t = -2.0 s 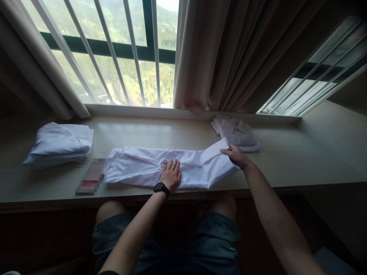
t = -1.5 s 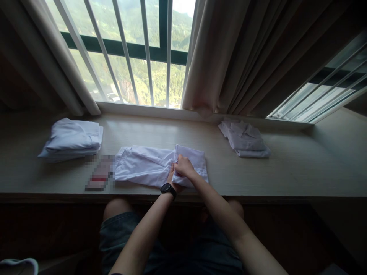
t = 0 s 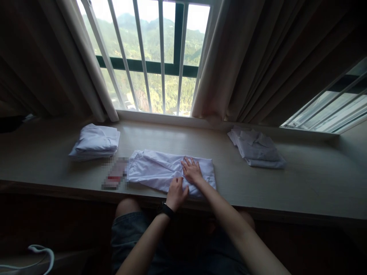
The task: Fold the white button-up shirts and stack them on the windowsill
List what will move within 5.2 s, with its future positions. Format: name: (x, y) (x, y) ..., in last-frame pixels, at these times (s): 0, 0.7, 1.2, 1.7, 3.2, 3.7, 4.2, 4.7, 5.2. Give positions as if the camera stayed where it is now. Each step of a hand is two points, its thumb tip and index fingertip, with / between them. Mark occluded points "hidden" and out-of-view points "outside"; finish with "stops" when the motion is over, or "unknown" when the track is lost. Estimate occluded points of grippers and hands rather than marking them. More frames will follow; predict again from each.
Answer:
white button-up shirt: (171, 171) (171, 171) (171, 171) (173, 174) (177, 177) (176, 178) stops
left hand: (186, 185)/(185, 181) (183, 180)/(186, 169) (193, 178)/(194, 168) (192, 179)/(189, 168) (149, 178)/(149, 168) (151, 182)/(152, 172) stops
right hand: (184, 167)/(182, 161) (193, 183)/(191, 174) (212, 174)/(214, 169) (206, 178)/(211, 169) (182, 176)/(191, 168) (186, 178)/(189, 171) (194, 173)/(191, 175) (187, 179)/(190, 172) (192, 172)/(191, 170)

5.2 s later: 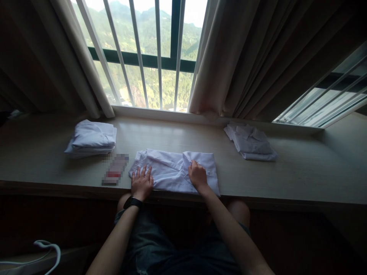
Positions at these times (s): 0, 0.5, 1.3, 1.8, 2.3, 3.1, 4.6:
white button-up shirt: (174, 171) (175, 170) (176, 172) (176, 173) (176, 172) (178, 170) (195, 176)
left hand: (151, 177)/(152, 167) (144, 167)/(138, 160) unknown
right hand: (191, 166)/(190, 164) (179, 175)/(179, 166) (179, 180)/(180, 169) (176, 182)/(178, 169) (183, 176)/(180, 170) (178, 178)/(178, 167) (207, 164)/(203, 155)

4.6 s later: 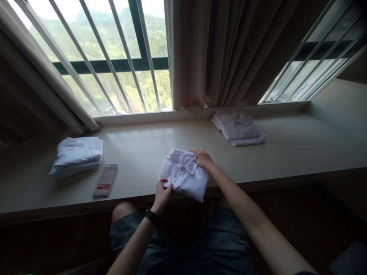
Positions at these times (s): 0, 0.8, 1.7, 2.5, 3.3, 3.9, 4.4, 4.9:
white button-up shirt: (184, 174) (184, 173) (187, 174) (189, 167) stops
left hand: (172, 185)/(169, 180) (176, 164)/(177, 165) (177, 156)/(175, 155) (179, 158)/(175, 160) (178, 160)/(176, 159) (180, 156)/(179, 156) (179, 157)/(178, 157) (180, 152)/(179, 155)
right hand: (195, 160)/(190, 152) (189, 171)/(189, 170) (198, 161)/(202, 163) (205, 162)/(206, 163) (205, 158)/(207, 163) (208, 156)/(208, 160) (205, 156)/(206, 158) (203, 153)/(204, 156)

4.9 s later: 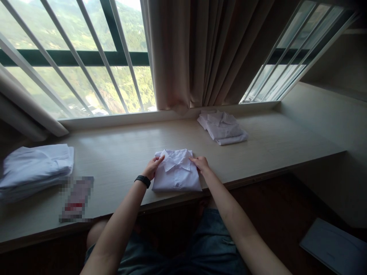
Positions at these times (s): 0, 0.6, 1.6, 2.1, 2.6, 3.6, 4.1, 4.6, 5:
white button-up shirt: (177, 170) (177, 166) (178, 176) (185, 184) (189, 180) (223, 124) (224, 125) (222, 127) (222, 127)
left hand: (166, 157)/(166, 159) (161, 152)/(156, 148) (166, 175)/(168, 170) (166, 178)/(173, 176) (175, 178)/(180, 175) (179, 182)/(179, 175) (177, 184)/(179, 176) (173, 188)/(178, 184) (79, 169)/(82, 161)
right hand: (190, 155)/(192, 158) (194, 151)/(193, 149) (193, 174)/(191, 163) (212, 172)/(200, 171) (201, 184)/(197, 179) (229, 126)/(228, 126) (231, 129)/(233, 130) unknown

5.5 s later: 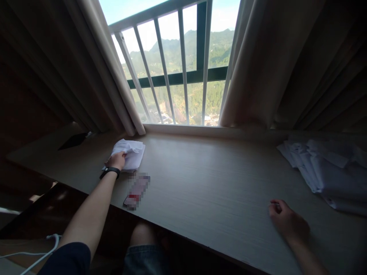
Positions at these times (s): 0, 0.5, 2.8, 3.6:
white button-up shirt: (126, 154) (148, 130) (245, 213) (230, 188)
left hand: (127, 154)/(126, 154) (136, 109)/(137, 109) (232, 220)/(231, 199) (164, 154)/(168, 151)
right hand: (274, 206)/(272, 204) (273, 206)/(271, 203) (224, 199)/(223, 199) (349, 229)/(315, 201)

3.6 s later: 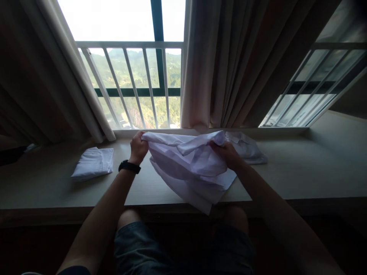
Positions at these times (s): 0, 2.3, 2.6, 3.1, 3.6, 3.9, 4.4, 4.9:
white button-up shirt: (189, 163) (186, 104) (185, 156) (185, 169) (183, 174) stops
left hand: (146, 140)/(148, 137) (133, 101)/(133, 100) (147, 173)/(148, 171) (144, 200)/(146, 194) (141, 199)/(137, 203) (145, 205)/(141, 203) (138, 200)/(136, 203) (124, 179)/(122, 174)
right hand: (209, 145)/(208, 145) (256, 105)/(261, 110) (230, 178)/(234, 181) (229, 204)/(229, 199) (226, 212)/(225, 206) (229, 214)/(228, 211) (220, 194)/(219, 192) (191, 188)/(190, 180)

